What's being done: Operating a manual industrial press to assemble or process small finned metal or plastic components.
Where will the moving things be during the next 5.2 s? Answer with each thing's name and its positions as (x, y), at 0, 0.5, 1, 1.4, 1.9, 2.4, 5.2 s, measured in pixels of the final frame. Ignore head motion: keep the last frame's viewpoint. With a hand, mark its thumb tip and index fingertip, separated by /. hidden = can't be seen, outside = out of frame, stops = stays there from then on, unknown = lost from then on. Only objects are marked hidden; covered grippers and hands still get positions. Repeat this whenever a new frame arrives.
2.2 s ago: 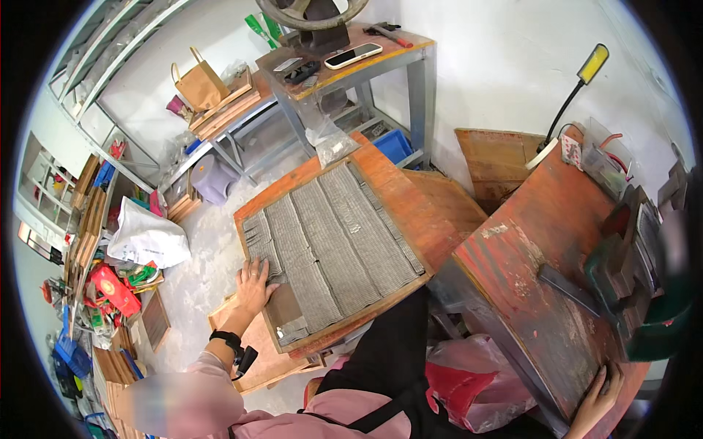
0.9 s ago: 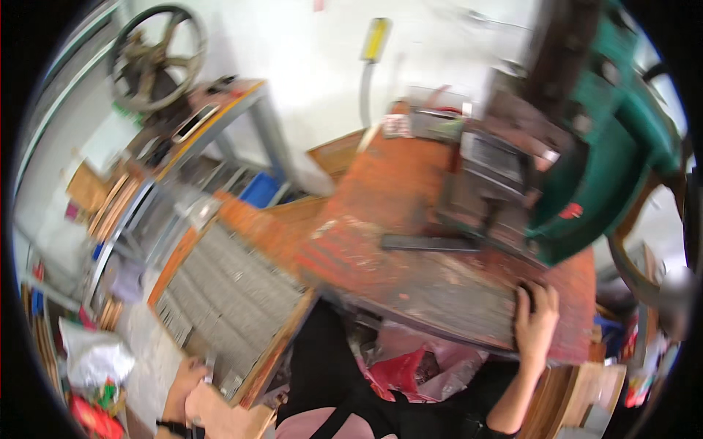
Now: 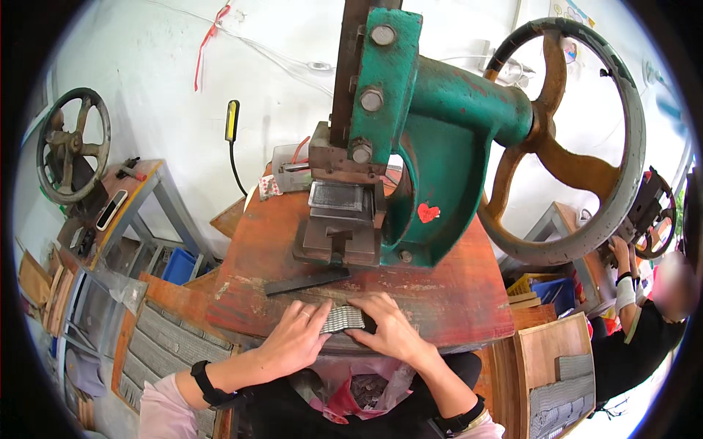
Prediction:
stack of grey finned metal strips: (343, 318) (344, 189) (344, 190) (344, 190) (344, 190) (344, 190) (308, 289)
flat dark metal bar: (308, 282) (308, 282) (317, 292) (334, 202) (340, 203) (332, 204) (311, 272)
left hand: (327, 337)/(329, 301) (334, 195)/(296, 138) (297, 301)/(298, 277) (316, 206)/(306, 186) (329, 205)/(317, 188) (328, 209)/(285, 186) (304, 266)/(323, 276)
right hand: (354, 332)/(353, 299) (359, 202)/(396, 170) (375, 255)/(398, 230) (382, 298)/(391, 281) (448, 280)/(449, 265) (588, 43)/(608, 71) unknown

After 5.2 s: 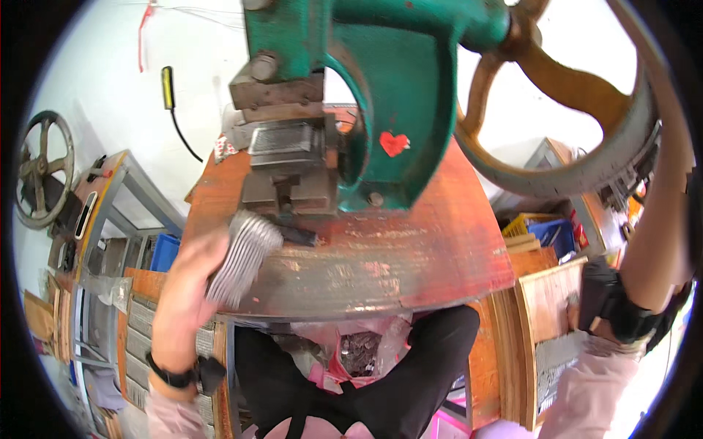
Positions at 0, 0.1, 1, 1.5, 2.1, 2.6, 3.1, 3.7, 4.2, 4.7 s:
stack of grey finned metal strips: (244, 258) (250, 332) hidden hidden hidden hidden hidden hidden hidden hidden
stack of grey finned metal strips: hidden hidden (154, 415) (164, 413) (177, 420) (318, 289) (276, 211) (277, 143) (279, 137) (279, 137)
flat dark metal bar: (290, 234) (290, 234) (290, 234) (290, 234) (290, 234) (290, 234) (290, 234) (271, 238) (265, 167) (281, 151)
left hand: (234, 232)/(262, 239) (242, 308)/(274, 315) (176, 426)/(159, 420) (175, 426)/(159, 418) (182, 426)/(179, 420) (299, 311)/(293, 286) (267, 231)/(235, 170) (241, 215)/(238, 199) (240, 185)/(238, 164) (267, 161)/(252, 140)

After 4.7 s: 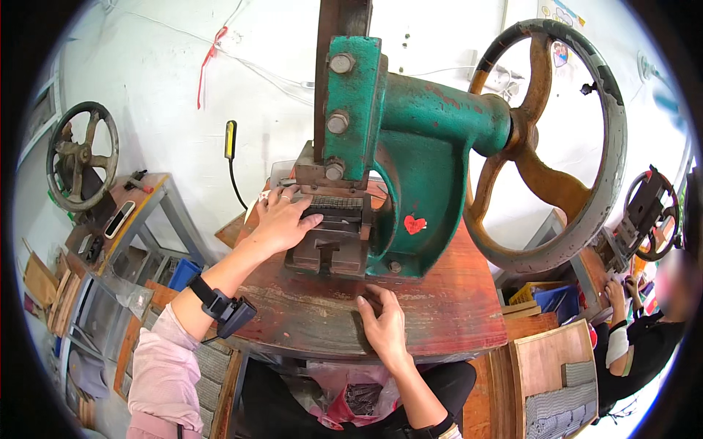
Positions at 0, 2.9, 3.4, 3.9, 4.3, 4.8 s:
stack of grey finned metal strips: (335, 202) (328, 203) (342, 202) (310, 307) (356, 396) hidden
flat dark metal bar: (332, 214) (299, 318) stops
left hand: (320, 221)/(308, 199) (329, 238)/(334, 216) (344, 213)/(348, 197) (302, 286)/(318, 289) (350, 388)/(363, 394) (166, 409)/(158, 403)

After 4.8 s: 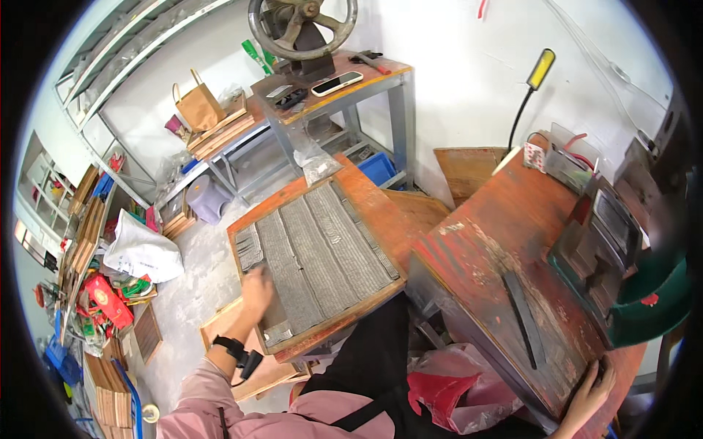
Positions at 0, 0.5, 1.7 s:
stack of grey finned metal strips: (252, 256) (259, 261) (576, 380)
left hand: (273, 277)/(269, 267) (255, 273)/(251, 257) (544, 375)/(564, 354)
right hand: (599, 365)/(606, 361) (601, 359)/(606, 358) (554, 384)/(599, 348)

